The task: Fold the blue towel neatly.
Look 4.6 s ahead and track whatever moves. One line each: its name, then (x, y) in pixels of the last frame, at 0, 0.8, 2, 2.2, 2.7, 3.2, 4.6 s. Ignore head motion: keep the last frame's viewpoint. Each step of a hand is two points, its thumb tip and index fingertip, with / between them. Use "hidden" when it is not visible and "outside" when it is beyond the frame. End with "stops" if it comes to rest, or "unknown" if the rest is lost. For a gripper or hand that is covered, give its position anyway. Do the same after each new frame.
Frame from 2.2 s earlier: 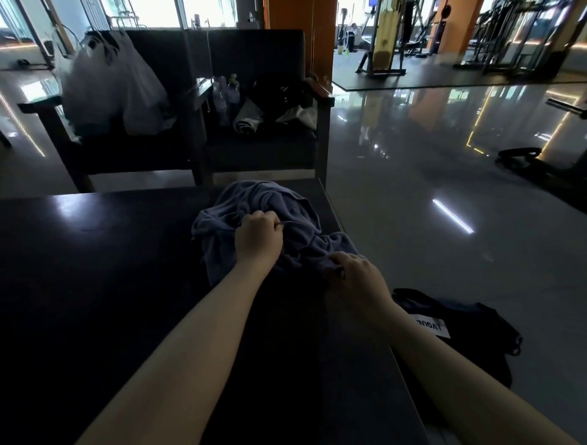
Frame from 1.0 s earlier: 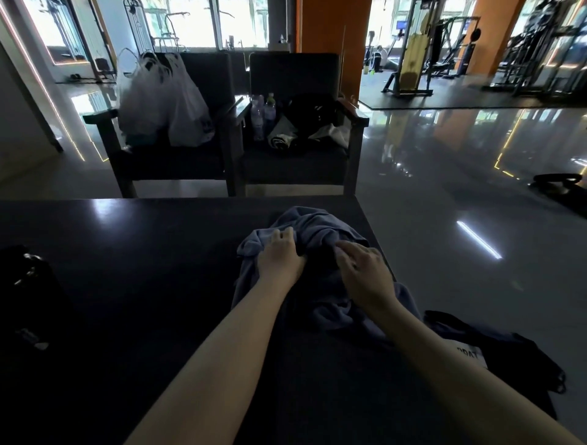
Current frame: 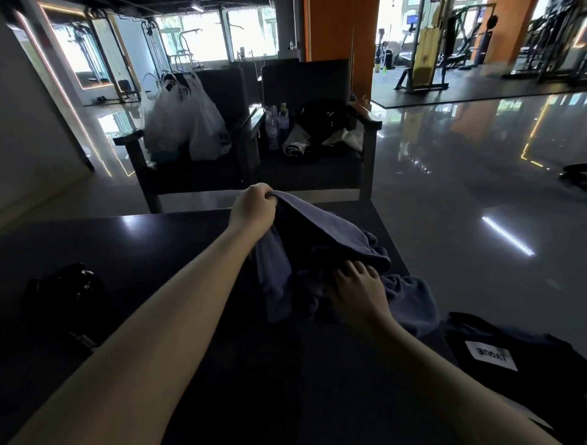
blue Yoga Fitness towel: (307, 239) (285, 242) (322, 357) (316, 352) (334, 351) (337, 359) (307, 344)
left hand: (268, 190)/(274, 196) (214, 188)/(222, 192) (278, 216)/(290, 219) (301, 230)/(280, 234) (353, 333)/(317, 303) (316, 342)/(294, 352) (230, 253)/(223, 252)
right hand: (328, 288)/(334, 277) (392, 196)/(368, 181) (325, 303)/(329, 319) (333, 269)/(328, 268) (345, 254)/(317, 218) (420, 211)/(407, 209) (376, 241)/(370, 255)

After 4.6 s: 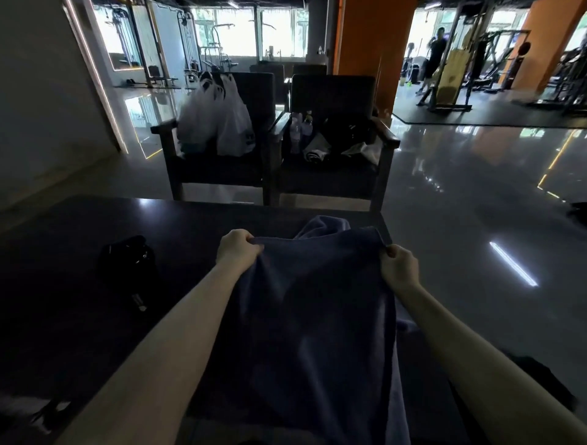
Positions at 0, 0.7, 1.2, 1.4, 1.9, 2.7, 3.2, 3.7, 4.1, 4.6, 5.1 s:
blue Yoga Fitness towel: (316, 326) (316, 324) (317, 323) (316, 326) (325, 335) (324, 331) (327, 327) (327, 316) (328, 318) (325, 317) (332, 322)
left hand: (261, 244)/(254, 242) (286, 262)/(279, 246) (297, 339)/(290, 318) (305, 368)/(298, 335) (304, 366)/(304, 346) (297, 342)/(297, 347) (328, 382)/(312, 374) (362, 355)/(341, 352) (355, 363)/(344, 336) (358, 338)/(349, 334) (338, 321)/(338, 322)
right hand: (384, 249)/(378, 260) (365, 257)/(371, 255) (356, 344)/(361, 342) (364, 365)/(363, 361) (400, 391)/(392, 375) (376, 425)/(369, 419) (405, 365)/(396, 363) (406, 351)/(395, 339) (415, 357)/(413, 358) (384, 374)/(383, 359) (389, 368)/(382, 389)

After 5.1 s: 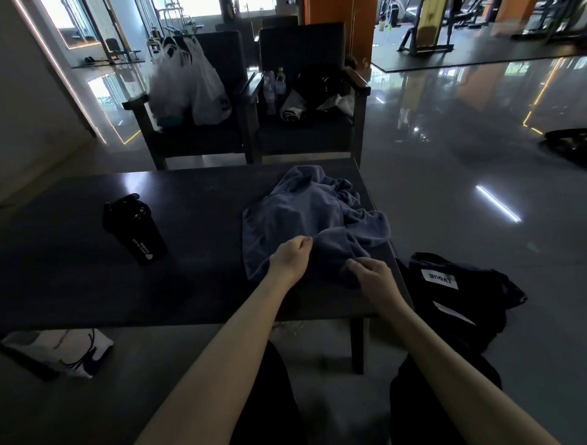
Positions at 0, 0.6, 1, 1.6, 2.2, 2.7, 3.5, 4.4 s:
blue Yoga Fitness towel: (303, 237) (302, 250) (318, 272) (308, 336) (307, 314) (304, 275) (304, 268) (302, 270)
left hand: (308, 236)/(310, 240) (337, 270)/(330, 265) (259, 268)/(263, 264) (244, 407)/(237, 413) (234, 307)/(229, 308) (228, 261)/(224, 266) (245, 251)/(238, 251) (262, 333)/(262, 332)
right hand: (347, 261)/(343, 277) (359, 231)/(345, 241) (417, 246)/(409, 253) (419, 327)/(405, 328) (400, 302)/(387, 286) (371, 257)/(363, 242) (356, 255)/(352, 241) (370, 307)/(379, 294)

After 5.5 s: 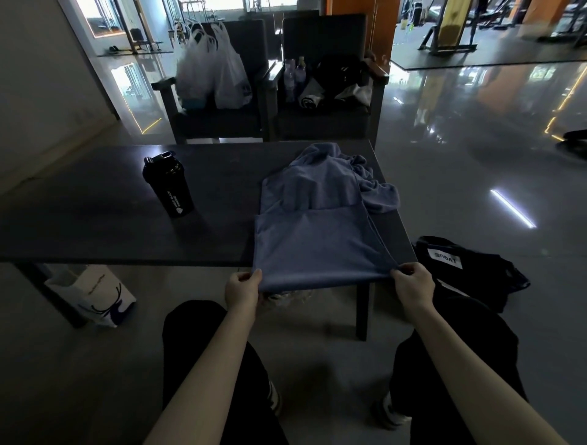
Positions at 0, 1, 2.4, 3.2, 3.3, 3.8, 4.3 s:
left hand: (258, 269)/(253, 276) (263, 287)/(261, 283) (266, 218)/(263, 220) (274, 185)/(263, 179) (273, 186)/(263, 175) (268, 183)/(268, 183) (260, 186)/(262, 185)
right hand: (395, 270)/(396, 270) (393, 287)/(384, 278) (370, 213)/(373, 216) (350, 173)/(353, 179) (348, 172)/(352, 176) (354, 166)/(355, 171) (373, 176)/(369, 177)

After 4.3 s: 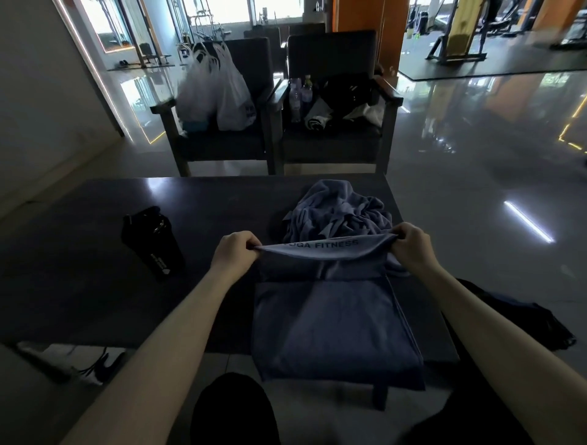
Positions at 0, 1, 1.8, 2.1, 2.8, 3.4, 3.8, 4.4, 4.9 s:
blue Yoga Fitness towel: (330, 307) (335, 334) (334, 328) (334, 326) (329, 305) (327, 297) (328, 312) stops
left hand: (258, 250)/(261, 250) (263, 358)/(257, 353) (273, 295)/(267, 296) (267, 289)/(261, 289) (258, 260)/(255, 265) (256, 272)/(259, 274) (252, 306)/(255, 306) (250, 343)/(259, 339) (320, 309)/(312, 286)
right hand: (396, 239)/(391, 238) (418, 332)/(399, 334) (379, 286)/(384, 286) (380, 280)/(386, 278) (380, 242)/(378, 244) (396, 258)/(390, 252) (406, 302)/(401, 299) (417, 333)/(403, 327) (334, 306)/(333, 281)

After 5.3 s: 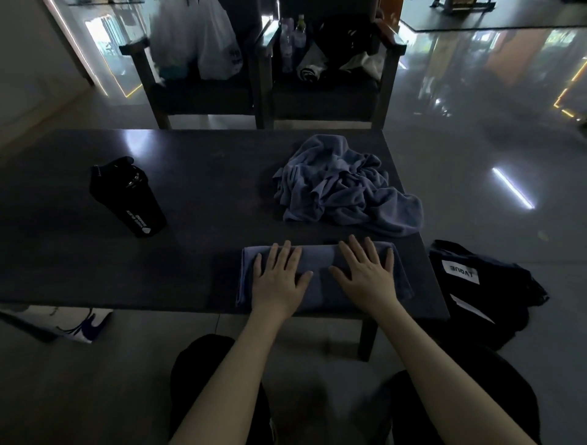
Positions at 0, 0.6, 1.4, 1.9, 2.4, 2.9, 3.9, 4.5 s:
blue Yoga Fitness towel: (321, 277) (318, 279) (323, 276) (366, 272) (374, 276) (385, 275) (391, 276) (390, 277)
left hand: (307, 269)/(296, 243) (273, 265)/(251, 246) (271, 264)/(249, 255) (335, 278)/(346, 263) (359, 271)/(354, 245) (371, 284)/(366, 256) (388, 268)/(387, 238) (385, 271)/(373, 239)
right hand: (332, 265)/(343, 238) (358, 267)/(374, 243) (360, 269)/(374, 245) (366, 217)/(358, 237) (395, 259)/(390, 241) (415, 252)/(417, 246) (404, 264)/(406, 244) (401, 275)/(407, 251)

